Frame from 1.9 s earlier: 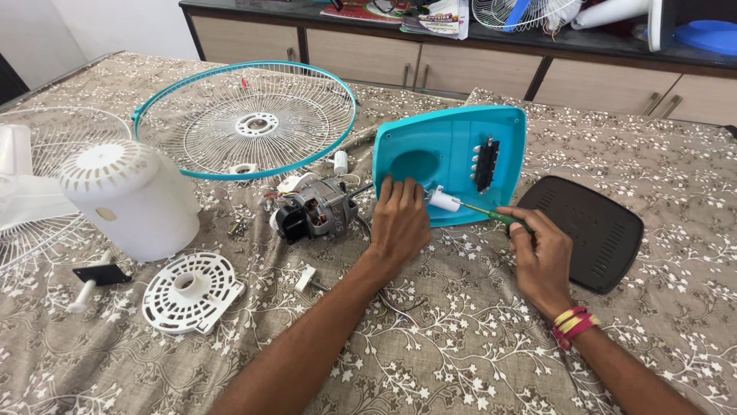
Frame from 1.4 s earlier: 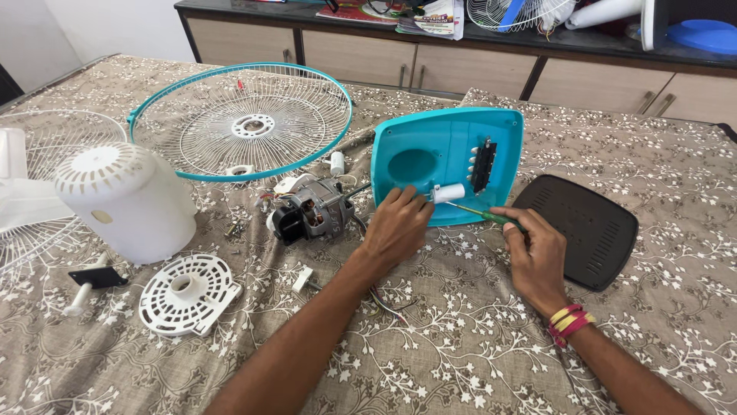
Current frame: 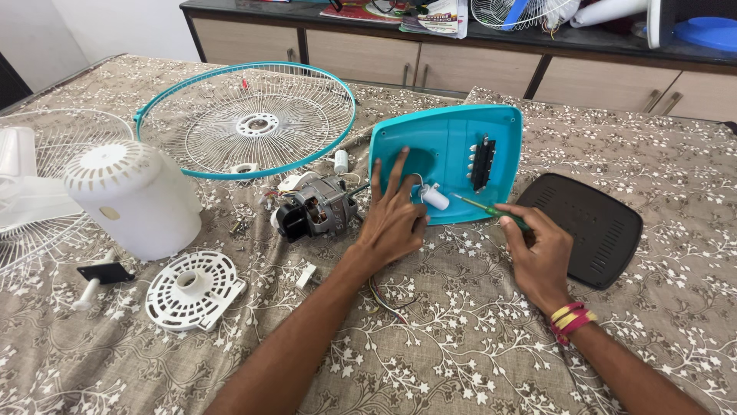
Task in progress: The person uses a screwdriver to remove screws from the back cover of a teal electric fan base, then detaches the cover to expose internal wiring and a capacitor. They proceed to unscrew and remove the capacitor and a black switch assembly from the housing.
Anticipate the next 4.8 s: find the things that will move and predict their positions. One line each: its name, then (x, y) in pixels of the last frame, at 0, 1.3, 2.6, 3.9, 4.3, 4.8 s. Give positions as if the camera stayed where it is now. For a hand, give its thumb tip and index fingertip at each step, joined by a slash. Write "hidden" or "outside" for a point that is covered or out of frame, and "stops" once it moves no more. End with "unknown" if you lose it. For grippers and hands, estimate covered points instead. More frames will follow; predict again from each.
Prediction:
green-handled screwdriver: (489, 210) (463, 208) (443, 205) (452, 205) (440, 203) (445, 204)
left hand: (422, 221)/(416, 221) (432, 198)/(423, 187) (432, 205)/(422, 184) stops
right hand: (504, 219)/(499, 206) (458, 211)/(470, 204) (431, 219)/(442, 205) (441, 202)/(464, 201) (440, 213)/(447, 208) (437, 208)/(455, 202)

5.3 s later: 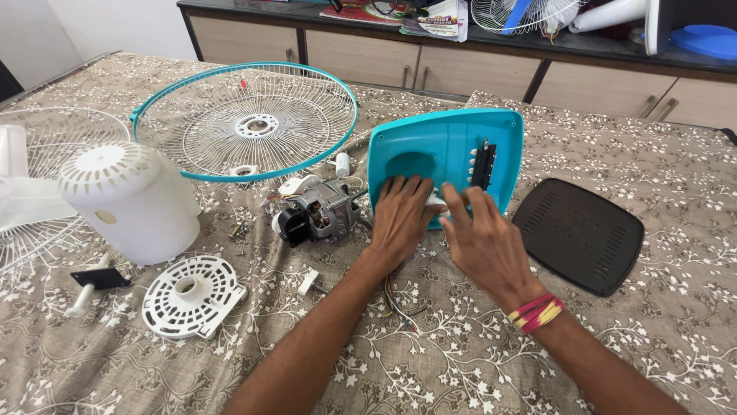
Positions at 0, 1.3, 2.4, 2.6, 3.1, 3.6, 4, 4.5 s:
green-handled screwdriver: (454, 207) (457, 205) (481, 204) (477, 217) (470, 222) stops
left hand: (441, 210)/(429, 189) (442, 211)/(429, 188) (433, 198)/(442, 188) (431, 199)/(440, 194) (437, 194)/(434, 192) (447, 191)/(430, 191) (431, 197)/(438, 186) (430, 191)/(428, 193)
right hand: (450, 221)/(452, 192) (463, 218)/(457, 195) (477, 207)/(486, 203) (470, 217)/(477, 212) (467, 221)/(474, 215) stops

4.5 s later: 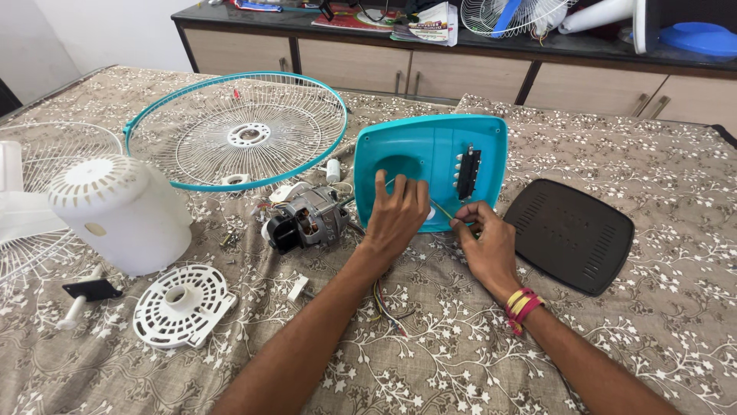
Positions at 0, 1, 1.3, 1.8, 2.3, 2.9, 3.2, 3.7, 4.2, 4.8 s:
green-handled screwdriver: (461, 225) (460, 223) (459, 223) (461, 219) (439, 240) (438, 243) (436, 248) (414, 272) (402, 298) (381, 333)
white cylindrical capacitor with wires: (430, 212) (427, 213) (427, 211) (425, 220) (424, 218) (428, 227) (421, 229) (394, 246) (382, 271) (356, 311)
left hand: (417, 194)/(415, 196) (416, 201)/(423, 190) (421, 193)/(415, 191) (422, 194)/(417, 186) (408, 206)/(421, 197) (314, 254)/(326, 253) (318, 258)/(327, 258) (356, 241)/(356, 238) (339, 220)/(353, 199) (298, 195)/(307, 194)
right hand: (455, 221)/(461, 218) (457, 221)/(454, 212) (457, 222)/(454, 212) (459, 221)/(454, 209) (428, 242)/(430, 203) (434, 244)/(434, 221) (419, 243)/(427, 225) (387, 267)/(403, 243) (377, 289)/(392, 268) (353, 332)/(369, 309)

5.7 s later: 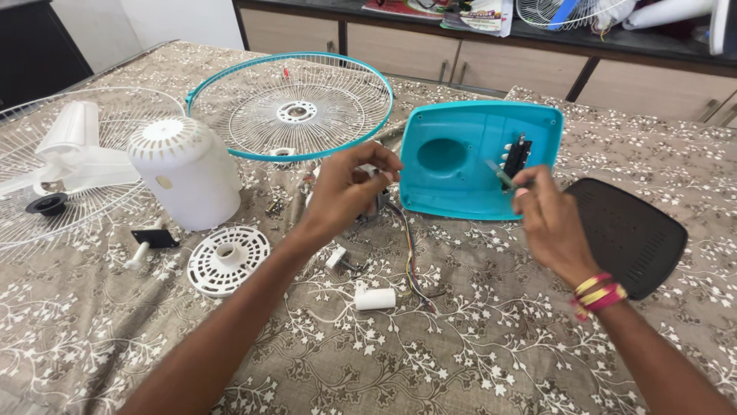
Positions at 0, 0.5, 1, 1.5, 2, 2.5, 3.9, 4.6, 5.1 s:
green-handled screwdriver: (509, 181) (571, 168) (570, 161) (567, 161) (569, 161) (554, 159) (557, 155) (553, 154) (550, 152)
left hand: (387, 179)/(396, 168) (494, 187)/(496, 134) (531, 175)/(534, 124) (523, 176)/(529, 132) (525, 174)/(530, 129) (522, 175)/(529, 132) (508, 162)/(524, 127) (496, 125)/(516, 93) (524, 135)/(496, 103)
right hand: (521, 189)/(518, 183) (557, 166)/(563, 155) (563, 161)/(573, 154) (558, 163)/(571, 154) (558, 161)/(573, 153) (543, 157)/(556, 152) (548, 158)/(551, 150) (546, 157)/(546, 142) (543, 155)/(544, 141)

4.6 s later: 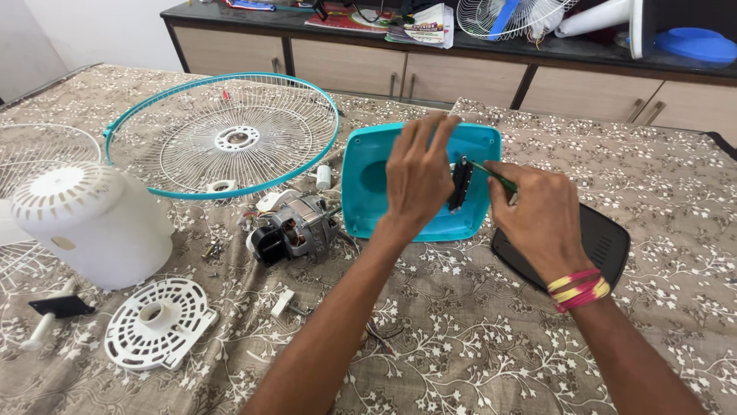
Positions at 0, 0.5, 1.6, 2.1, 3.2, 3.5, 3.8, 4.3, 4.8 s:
green-handled screwdriver: (497, 176) (495, 174) (483, 171) (477, 167) (480, 168) (481, 168) (480, 167) (489, 171) (482, 167)
left hand: (438, 149)/(454, 116) (469, 155)/(438, 123) (463, 152)/(433, 132) (462, 152)/(431, 139) stops
right hand: (491, 180)/(489, 164) (488, 178)/(488, 163) (480, 176)/(498, 166) (491, 187)/(477, 160) (473, 182)/(483, 158) (481, 168)/(490, 163) (483, 176)/(486, 168) (478, 172)/(497, 169) (487, 176)/(489, 166)

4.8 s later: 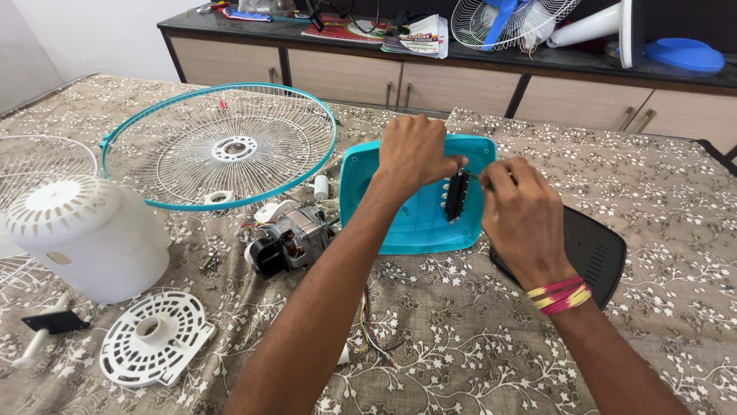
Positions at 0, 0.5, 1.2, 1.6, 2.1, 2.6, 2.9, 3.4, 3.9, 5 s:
green-handled screwdriver: (480, 179) (484, 181) (488, 186) (490, 175) (475, 174) (472, 175) (465, 179) (485, 166) (465, 185) (481, 242)
left hand: (463, 165)/(429, 151) (462, 166)/(428, 155) (464, 166)/(428, 151) (465, 166)/(431, 150) (474, 148)/(429, 157) (474, 142)/(429, 156) (476, 143)/(429, 155) (472, 142)/(428, 156) (471, 142)/(428, 153) (458, 191)/(427, 150)
right hand: (486, 188)/(487, 178) (485, 190)/(482, 177) (488, 191)/(488, 179) (456, 184)/(478, 183) (459, 179)/(468, 169) (461, 172)/(470, 174) (458, 181)/(467, 175) (460, 170)/(478, 164) (461, 180)/(461, 168) (476, 247)/(468, 231)

